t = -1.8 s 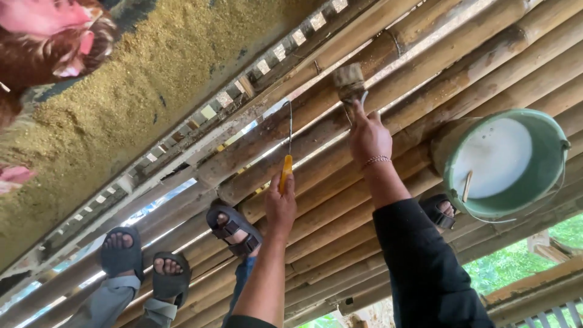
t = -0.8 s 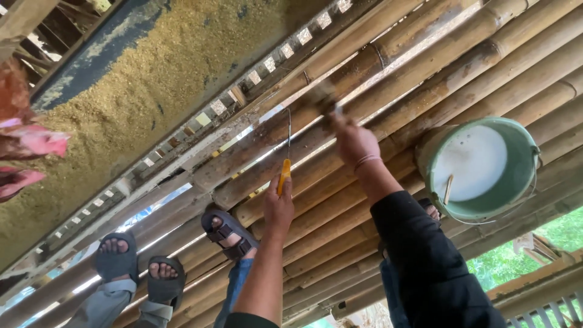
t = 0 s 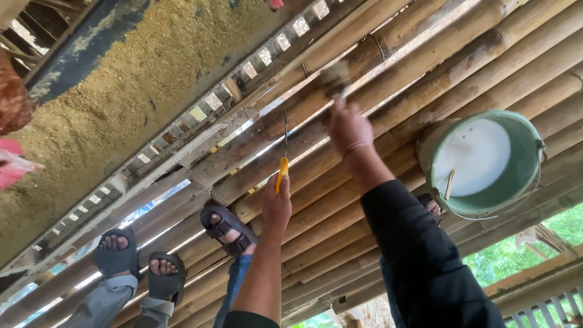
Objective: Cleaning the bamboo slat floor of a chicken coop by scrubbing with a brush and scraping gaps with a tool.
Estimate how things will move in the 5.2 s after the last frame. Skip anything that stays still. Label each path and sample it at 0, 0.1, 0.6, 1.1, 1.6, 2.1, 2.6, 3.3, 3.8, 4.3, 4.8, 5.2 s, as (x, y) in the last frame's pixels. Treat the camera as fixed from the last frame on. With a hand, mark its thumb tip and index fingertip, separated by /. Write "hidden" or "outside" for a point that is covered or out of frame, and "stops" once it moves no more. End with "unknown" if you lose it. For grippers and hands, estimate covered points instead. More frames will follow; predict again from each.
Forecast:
yellow-handled metal hook scraper: (285, 157) (283, 157) (283, 161) (286, 157) (289, 155) (288, 156) (299, 152) (341, 160) (302, 157) (291, 150) stops
worn flat paintbrush: (337, 86) (296, 118) (337, 85) (311, 118) (341, 90) (309, 116) (353, 129) (483, 155) (448, 165) (333, 89) (321, 90) (324, 95)
left hand: (286, 175)/(283, 174) (284, 176)/(281, 174) (283, 179)/(283, 180) (286, 176)/(287, 177) (292, 172)/(288, 171) (293, 175)/(290, 175) (303, 174)/(298, 175) (346, 189)/(333, 188) (298, 177)/(293, 179) (286, 163)/(279, 161) (277, 165)/(273, 165) (278, 163)/(279, 155)
right hand: (339, 121)/(338, 98) (315, 139)/(302, 126) (338, 116)/(337, 96) (336, 144)/(314, 124) (344, 128)/(342, 102) (331, 146)/(315, 125) (364, 159)/(357, 140) (509, 178)/(482, 157) (487, 171)/(454, 167) (351, 109)/(342, 93) (339, 116)/(332, 113) (348, 105)/(343, 105)

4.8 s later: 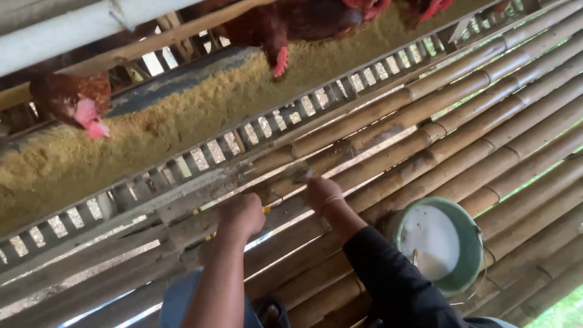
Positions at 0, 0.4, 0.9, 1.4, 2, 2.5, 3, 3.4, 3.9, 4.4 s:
yellow-handled metal hook scraper: (268, 209) (268, 203) (259, 203) (257, 191) (278, 187) (287, 183) (290, 188) (296, 187) (300, 183) (292, 187)
worn flat paintbrush: (302, 175) (303, 179) (311, 168) (275, 197) (341, 165) (319, 176) (315, 171) (328, 167) (341, 158) (313, 170)
left hand: (257, 216)/(252, 221) (259, 213)/(260, 210) (247, 213)/(244, 215) (248, 204)/(244, 201) (270, 197)/(264, 196) (282, 195)/(274, 195) (286, 198)/(279, 197) (290, 197)/(283, 197) (294, 195)/(286, 195) (288, 200)/(279, 198)
right hand: (315, 197)/(309, 195) (323, 188)/(318, 189) (311, 188)/(315, 192) (293, 209)/(284, 203) (344, 194)/(344, 178) (327, 209)/(323, 195) (328, 184)/(327, 185) (341, 182)/(344, 188) (347, 181)/(341, 172) (332, 173)/(333, 176)

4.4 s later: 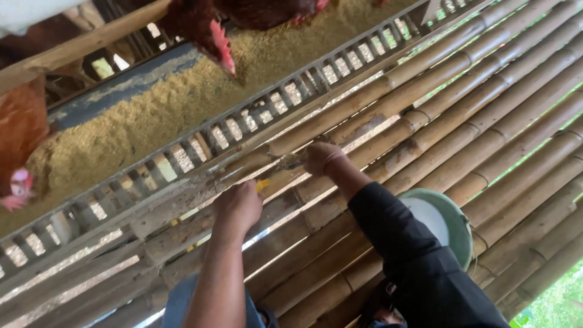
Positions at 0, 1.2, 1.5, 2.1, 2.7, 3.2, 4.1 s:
yellow-handled metal hook scraper: (265, 183) (280, 178) (280, 177) (277, 183) (279, 184) (281, 186) (285, 191)
worn flat paintbrush: (293, 162) (323, 165) (302, 177) (427, 228) (401, 230) (340, 167) (346, 143)
left hand: (261, 198)/(254, 196) (275, 190)/(269, 191) (274, 188)/(267, 189) (268, 193)/(264, 195) (272, 198)/(270, 193) (273, 201)/(269, 196) (277, 206)/(273, 201)
right hand: (313, 163)/(316, 167) (327, 190)/(325, 182) (308, 196)/(303, 185) (456, 233)/(454, 245) (416, 244)/(411, 231) (354, 183)/(361, 183) (371, 163)/(373, 163)

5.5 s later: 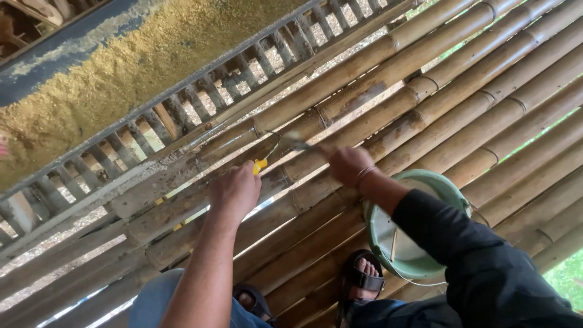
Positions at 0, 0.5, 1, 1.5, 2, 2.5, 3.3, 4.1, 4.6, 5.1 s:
yellow-handled metal hook scraper: (264, 162) (262, 160) (266, 156) (266, 158) (276, 158) (297, 156) (302, 150) (306, 142) (308, 140) (309, 139)
worn flat paintbrush: (299, 144) (291, 147) (272, 173) (294, 146) (383, 124) (406, 215) (397, 84) (334, 124) (349, 115) (358, 107)
left hand: (258, 177)/(252, 174) (255, 177)/(250, 173) (259, 173)/(253, 165) (259, 176)/(253, 170) (267, 176)/(264, 165) (287, 172)/(285, 158) (298, 165)/(291, 155) (304, 157)/(295, 149) (304, 157)/(298, 148) (306, 155)/(300, 146)
right hand: (339, 163)/(333, 150) (329, 163)/(319, 158) (295, 189)/(288, 176) (315, 173)/(306, 159) (407, 134)/(398, 127) (423, 226)/(420, 225) (409, 108)/(413, 113) (366, 150)/(367, 150) (389, 135)/(390, 137) (380, 135)/(382, 139)

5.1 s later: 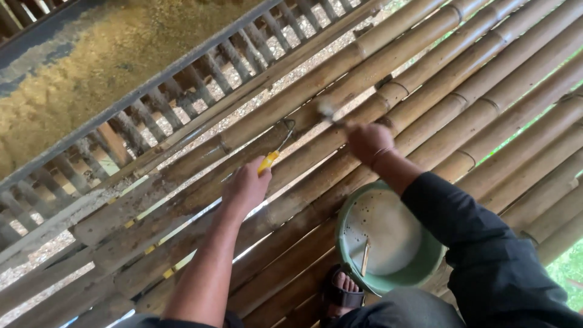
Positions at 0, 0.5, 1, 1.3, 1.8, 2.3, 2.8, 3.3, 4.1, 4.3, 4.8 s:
yellow-handled metal hook scraper: (275, 153) (276, 155) (277, 157) (272, 155) (274, 155) (273, 154) (274, 156) (270, 157) (263, 155) (263, 153) (267, 151)
worn flat paintbrush: (331, 117) (357, 96) (374, 92) (304, 138) (306, 138) (314, 128) (350, 100) (364, 90) (357, 61) (343, 71) (346, 65)
left hand: (272, 170)/(268, 161) (273, 173)/(270, 164) (271, 174)/(266, 164) (267, 173)/(262, 163) (270, 173)/(267, 164) (269, 172)/(264, 163) (270, 174)/(267, 164) (265, 175)/(261, 165) (259, 175)/(258, 165) (261, 174)/(259, 164) (263, 172)/(261, 161)
right hand: (354, 144)/(357, 148) (368, 127)/(377, 126) (388, 120)/(391, 126) (343, 142)/(341, 143) (334, 154)/(329, 151) (354, 144)/(352, 141) (367, 130)/(368, 130) (383, 115)/(383, 124) (371, 76)/(376, 83) (351, 95)/(356, 88) (360, 79)/(363, 89)

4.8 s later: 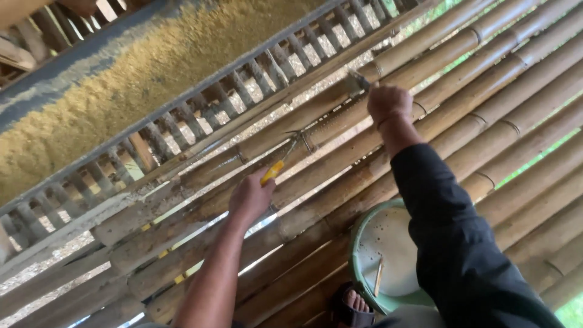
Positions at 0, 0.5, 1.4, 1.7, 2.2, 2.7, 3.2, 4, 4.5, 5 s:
yellow-handled metal hook scraper: (280, 163) (274, 166) (243, 182) (232, 190) (215, 200) (207, 203) (235, 199) (303, 200) (290, 199) (286, 194)
worn flat paintbrush: (360, 83) (341, 99) (326, 133) (324, 138) (257, 191) (241, 199) (343, 187) (416, 207) (393, 127) (328, 178)
left hand: (276, 183)/(274, 173) (271, 185)/(268, 175) (238, 201)/(242, 194) (224, 206)/(231, 201) (209, 217)/(215, 209) (203, 219)/(207, 209) (222, 213)/(227, 204) (290, 214)/(289, 199) (282, 215)/(281, 204) (281, 211)/(280, 200)
right hand: (373, 96)/(377, 106) (368, 115)/(371, 121) (344, 159)/(347, 163) (351, 152)/(347, 145) (287, 199)/(289, 198) (270, 210)/(268, 203) (369, 211)/(368, 195) (458, 234)/(449, 223) (415, 134)/(419, 140) (353, 180)/(356, 182)

